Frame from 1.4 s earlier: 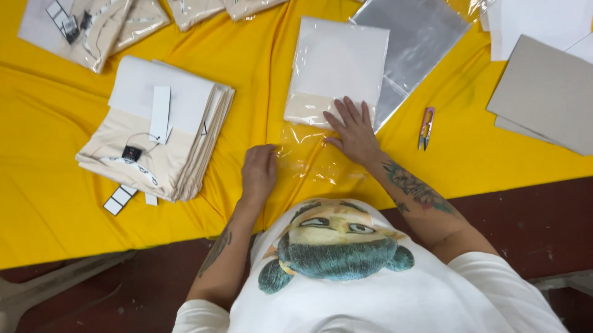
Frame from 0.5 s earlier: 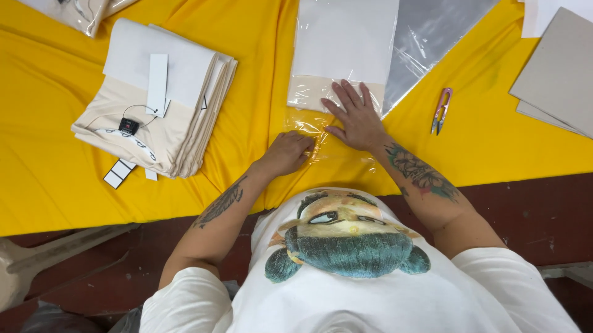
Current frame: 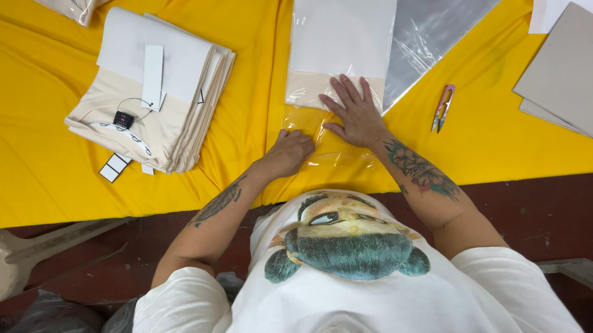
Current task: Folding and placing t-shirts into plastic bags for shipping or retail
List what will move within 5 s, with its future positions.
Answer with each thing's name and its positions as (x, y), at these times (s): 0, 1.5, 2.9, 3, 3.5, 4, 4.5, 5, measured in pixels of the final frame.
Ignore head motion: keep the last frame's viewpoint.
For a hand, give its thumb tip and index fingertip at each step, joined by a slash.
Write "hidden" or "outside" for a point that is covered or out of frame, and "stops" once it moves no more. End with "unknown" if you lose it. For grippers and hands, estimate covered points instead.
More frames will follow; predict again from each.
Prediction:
bagged cream t-shirt: (340, 52) (339, 60) (343, 69) (343, 69) (339, 67) (341, 68) (344, 65) outside
left hand: (308, 155)/(309, 156) (372, 98)/(375, 79) (301, 151)/(305, 136) (299, 143)/(305, 133) (294, 93)/(294, 96) (298, 97)/(295, 91) (326, 124)/(342, 97) outside
right hand: (324, 124)/(318, 96) (397, 175)/(396, 171) (387, 132)/(379, 130) (383, 135)/(378, 131) (390, 98)/(385, 105) (389, 93)/(388, 101) (381, 85)/(385, 96) (302, 70)/(293, 70)

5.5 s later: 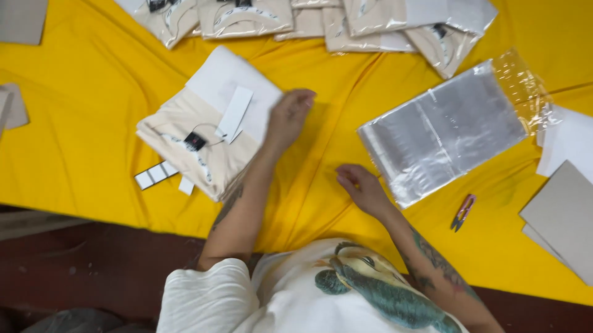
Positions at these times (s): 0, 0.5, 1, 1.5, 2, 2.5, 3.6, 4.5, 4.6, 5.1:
folded cream t-shirt with white paper and tags: (213, 122) (216, 123) (211, 124) (218, 123) (232, 129) (312, 167) (336, 195) (334, 191) (334, 191) (335, 195)
left hand: (310, 102)/(313, 94) (171, 119)/(156, 112) (203, 135)/(206, 126) (174, 101)/(166, 94) (185, 103)/(183, 99) (303, 124)/(297, 100) (347, 142)/(346, 131) (425, 160)/(417, 161) (421, 156)/(417, 161) (338, 143)/(324, 132)
right hand: (336, 176)/(339, 167) (287, 95)/(290, 91) (272, 108)/(283, 99) (261, 96)/(273, 93) (256, 143)/(254, 140) (336, 188)/(329, 181) (391, 171)/(400, 162) (422, 154)/(421, 151) (430, 150)/(425, 151) (419, 151)/(417, 140)

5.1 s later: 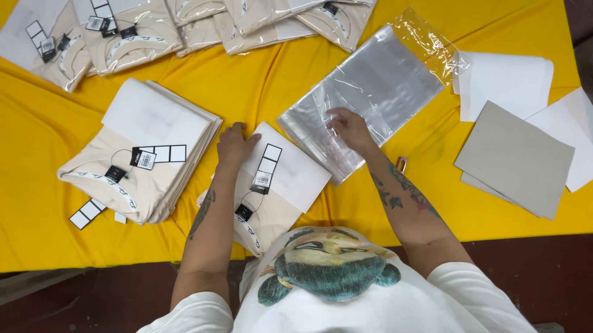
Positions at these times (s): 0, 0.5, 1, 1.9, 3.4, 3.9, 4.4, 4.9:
folded cream t-shirt with white paper and tags: (267, 185) (281, 188) (294, 187) (293, 170) (293, 191) stops
left hand: (257, 134)/(243, 127) (292, 141)/(297, 127) (313, 145)/(315, 121) (302, 119)/(294, 91) (309, 122)/(309, 123) (304, 135)/(298, 134) (308, 155)/(297, 144) (301, 148)/(291, 118)
right hand: (332, 123)/(328, 112) (327, 124)/(321, 102) (335, 114)/(325, 102) (330, 127)/(324, 112) (361, 101)/(356, 101) (326, 127)/(325, 132) (334, 119)/(329, 123) (334, 135)/(322, 124)

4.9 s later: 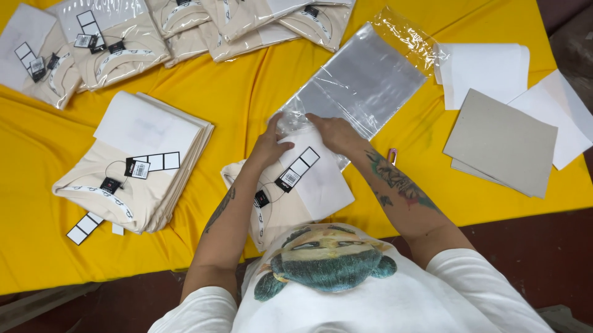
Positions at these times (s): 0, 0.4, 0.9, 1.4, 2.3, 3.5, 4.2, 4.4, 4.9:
folded cream t-shirt with white paper and tags: (289, 183) (282, 166) (297, 165) (306, 163) (315, 164) (306, 158) stops
clear plastic bag: (354, 93) (355, 93) (358, 90) (354, 88) (359, 89) (359, 91) (349, 10) (320, 29) (296, 80)
left hand: (292, 144)/(280, 115) (271, 126)/(261, 99) (273, 132)/(265, 125) (288, 130)/(286, 110) (293, 117)/(292, 106) (357, 114)/(337, 113) (368, 29)/(368, 37) (344, 39)/(341, 29) (276, 110)/(260, 110)
right hand: (323, 128)/(311, 119) (315, 144)/(305, 120) (342, 140)/(343, 130) (313, 106)/(320, 105) (323, 140)/(313, 128) (364, 111)/(360, 114) (351, 31)/(338, 16) (339, 65)/(329, 51) (314, 114)/(315, 109)

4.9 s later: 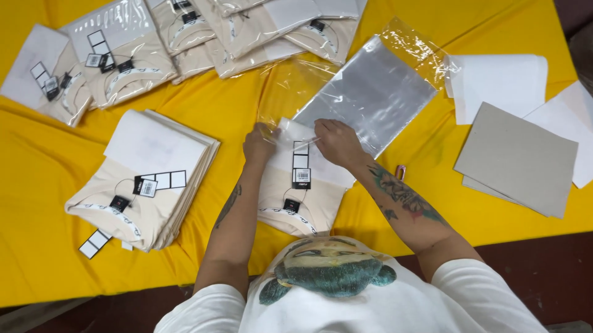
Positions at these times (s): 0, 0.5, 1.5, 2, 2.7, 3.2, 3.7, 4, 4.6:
folded cream t-shirt with white paper and tags: (304, 179) (310, 179) (304, 192) (306, 189) (298, 189) (282, 196) (277, 199) stops
clear plastic bag: (298, 100) (291, 93) (292, 104) (298, 109) (294, 115) (259, 119) (254, 119) (249, 120) (263, 120)
left hand: (279, 128)/(263, 128) (287, 148)/(286, 141) (282, 158)/(254, 134) (270, 156)/(271, 148) (327, 150)/(331, 136) (325, 157)/(334, 144) (318, 158)/(325, 149) (316, 145)/(320, 139) (274, 168)/(281, 162)
right hand: (316, 135)/(317, 131) (313, 90)/(306, 84) (320, 139)/(305, 141) (342, 150)/(337, 148) (336, 160)/(341, 150) (310, 162)/(312, 149) (310, 160)/(312, 148) (304, 163)/(306, 151) (310, 158)/(310, 157)

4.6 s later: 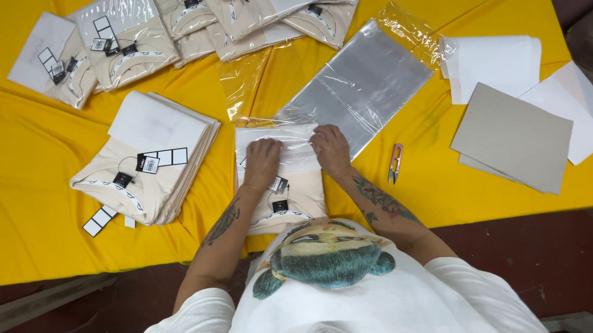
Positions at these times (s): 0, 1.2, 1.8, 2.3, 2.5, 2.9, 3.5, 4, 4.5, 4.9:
folded cream t-shirt with white paper and tags: (280, 179) (301, 166) (299, 167) (300, 166) (301, 170) (293, 171) stops
clear plastic bag: (265, 102) (279, 98) (275, 102) (277, 105) (278, 105) (275, 108) (271, 106) (272, 107) (267, 112) (268, 110)
left hand: (276, 151)/(283, 144) (255, 163)/(256, 161) (256, 178)/(248, 167) (261, 188)/(263, 187) (260, 189)/(262, 188) (250, 176)/(259, 179) (258, 184)/(257, 182) (260, 179)/(262, 170) (257, 190)/(260, 187) (278, 190)/(277, 182)
right hand: (312, 140)/(312, 139) (337, 146)/(342, 147) (333, 151)/(339, 150) (344, 161)/(345, 161) (343, 166)/(342, 169) (330, 172)/(334, 173) (317, 157)/(317, 161) (325, 168)/(329, 162) (325, 160)/(325, 145) (323, 155)/(323, 153)

